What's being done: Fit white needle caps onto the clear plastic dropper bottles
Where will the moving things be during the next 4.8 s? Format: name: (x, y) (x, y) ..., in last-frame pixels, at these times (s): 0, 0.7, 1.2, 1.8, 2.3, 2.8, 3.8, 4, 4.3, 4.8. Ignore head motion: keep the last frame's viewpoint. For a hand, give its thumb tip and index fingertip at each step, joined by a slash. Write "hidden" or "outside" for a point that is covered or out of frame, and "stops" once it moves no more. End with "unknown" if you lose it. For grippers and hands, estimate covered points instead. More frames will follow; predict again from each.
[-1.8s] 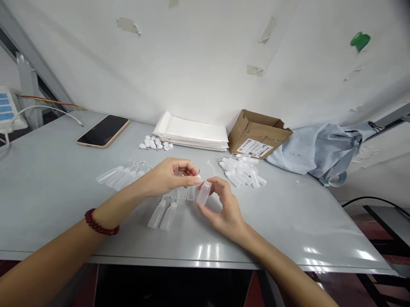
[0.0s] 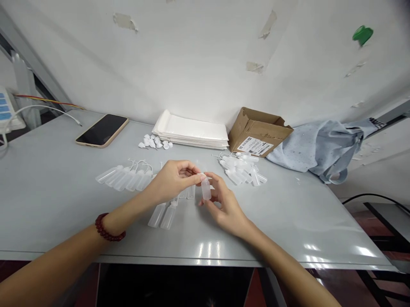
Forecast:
clear plastic dropper bottle: (206, 189) (210, 189) (215, 190) (214, 187) (215, 189) (213, 190) (212, 192) (213, 193) (214, 190) (215, 196)
white needle cap: (202, 177) (208, 185) (207, 185) (209, 183) (208, 183) (208, 186) (208, 188) (208, 190) stops
left hand: (206, 176)/(203, 178) (211, 188)/(208, 189) (210, 186)/(206, 188) (210, 184)/(207, 184) (209, 185)/(205, 182) (210, 187)/(206, 188) (210, 184)/(208, 191) (210, 189)/(209, 193) (209, 193)/(210, 192) (213, 193)/(209, 202)
right hand: (207, 201)/(202, 174) (213, 185)/(208, 191) (211, 189)/(208, 184) (207, 191)/(205, 176) (208, 188)/(204, 185) (208, 193)/(206, 189) (206, 195)/(209, 188) (208, 195)/(210, 186) (211, 194)/(211, 185) (209, 197)/(212, 188)

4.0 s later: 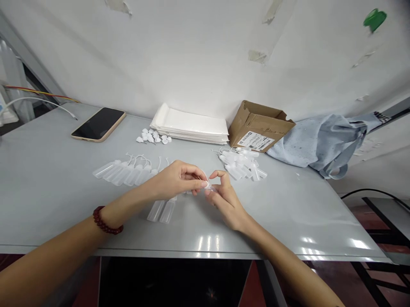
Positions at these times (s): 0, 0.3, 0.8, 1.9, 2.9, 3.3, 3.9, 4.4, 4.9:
clear plastic dropper bottle: (213, 188) (213, 184) (214, 191) (213, 192) (214, 193) (217, 193) (255, 157) hidden hidden
white needle cap: (208, 185) (207, 185) (209, 188) (208, 191) (209, 191) (209, 187) (249, 155) hidden hidden
left hand: (210, 184)/(208, 188) (208, 187)/(209, 187) (212, 187)/(208, 197) (210, 190)/(206, 199) (209, 193)/(208, 198) (209, 189)/(212, 191) (158, 142)/(161, 141) (161, 144)/(166, 141) (165, 144)/(166, 142)
right hand: (207, 190)/(210, 181) (211, 189)/(210, 180) (209, 192)/(211, 183) (208, 196)/(211, 185) (210, 195)/(211, 185) (211, 189)/(208, 189) (251, 157)/(256, 151) (233, 163)/(234, 155) (164, 222)/(169, 201)

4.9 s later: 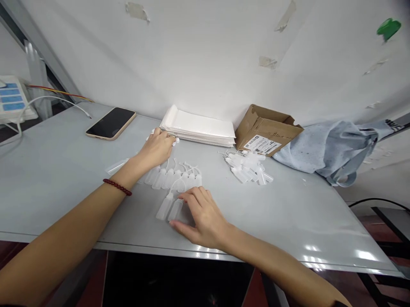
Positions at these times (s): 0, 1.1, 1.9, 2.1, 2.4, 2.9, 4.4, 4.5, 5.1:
clear plastic dropper bottle: (176, 211) (175, 211) (215, 180) (218, 179) (216, 175) (214, 177) (216, 188) stops
white needle cap: hidden (176, 140) (180, 153) (181, 154) (187, 151) (207, 171) (212, 183) stops
left hand: (172, 145)/(173, 142) (171, 149)/(175, 149) (174, 152)/(180, 150) (181, 154)/(182, 155) (187, 153)/(186, 152) (210, 173)/(207, 176) (214, 186)/(212, 189) (213, 187)/(212, 187) (215, 185)/(217, 183)
right hand: (172, 222)/(176, 200) (167, 225)/(180, 197) (213, 193)/(214, 171) (214, 190)/(214, 174) (212, 179)/(211, 171) (216, 175)/(207, 176) (213, 188)/(213, 183) (210, 188)/(210, 178) (211, 183)/(216, 183)

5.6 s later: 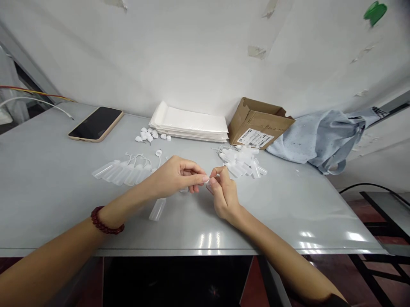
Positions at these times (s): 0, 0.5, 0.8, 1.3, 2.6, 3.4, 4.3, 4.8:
clear plastic dropper bottle: (210, 183) (208, 185) (210, 184) (209, 186) (208, 182) (219, 171) (247, 155) hidden
white needle cap: (207, 179) (204, 182) (204, 179) (206, 181) (205, 182) (211, 166) (242, 147) hidden
left hand: (209, 179)/(208, 184) (207, 185)/(207, 186) (208, 182)/(210, 181) (208, 182)/(208, 185) (208, 182)/(201, 191) (204, 171)/(206, 169) (160, 151)/(160, 148) (164, 148)/(166, 144)
right hand: (211, 179)/(211, 181) (210, 180)/(209, 182) (211, 177)/(210, 181) (211, 176)/(210, 182) (210, 178)/(210, 183) (215, 161)/(215, 162) (244, 150)/(244, 144) (159, 225)/(169, 198)

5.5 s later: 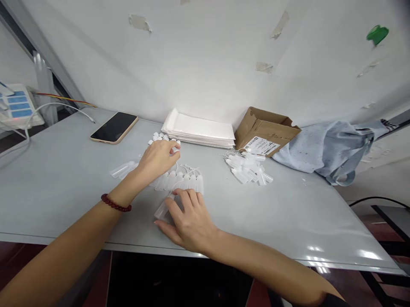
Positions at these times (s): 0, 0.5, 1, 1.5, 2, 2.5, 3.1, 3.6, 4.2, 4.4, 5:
clear plastic dropper bottle: (163, 208) (178, 203) (208, 172) (212, 169) (217, 177) (225, 181) (221, 179) (216, 182) (218, 179) (215, 181) (216, 182)
white needle cap: (177, 147) (188, 151) (201, 157) (207, 161) (203, 160) (214, 169) (217, 175) (213, 179) stops
left hand: (178, 151)/(180, 147) (188, 150)/(190, 146) (201, 154)/(207, 157) (209, 162)/(210, 162) (202, 157)/(206, 155) (213, 167)/(211, 167) (217, 174)/(215, 174) (214, 179)/(216, 181) (212, 175)/(212, 175) (212, 181)/(208, 188) (213, 181)/(206, 188)
right hand: (157, 224)/(167, 202) (173, 218)/(177, 194) (214, 177)/(213, 165) (217, 164)/(213, 164) (216, 176)/(214, 161) (220, 169)/(222, 163) (220, 175)/(216, 171) (215, 168)/(215, 173) stops

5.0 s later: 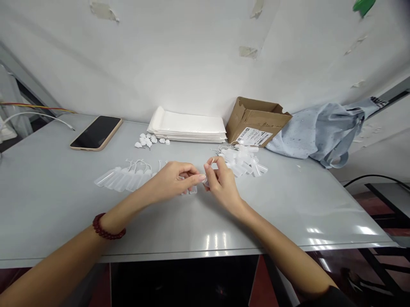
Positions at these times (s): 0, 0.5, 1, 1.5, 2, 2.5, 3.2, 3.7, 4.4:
clear plastic dropper bottle: (208, 179) (208, 183) (208, 184) (211, 182) (210, 184) (212, 189) (246, 149) (247, 149) hidden
white needle cap: (204, 179) (203, 181) (205, 182) (205, 179) (204, 181) (206, 186) (238, 147) hidden hidden
left hand: (205, 178)/(199, 186) (205, 182)/(202, 189) (206, 182)/(200, 191) (209, 182)/(208, 185) (208, 178)/(198, 191) (210, 188)/(205, 192) (177, 150)/(176, 148) (162, 150)/(170, 144) (170, 149)/(177, 142)
right hand: (204, 165)/(207, 168) (204, 164)/(206, 169) (205, 165)/(206, 168) (206, 162)/(205, 172) (215, 164)/(211, 169) (211, 159)/(209, 168) (248, 136)/(249, 139) (244, 143)/(246, 142) (187, 205)/(186, 172)

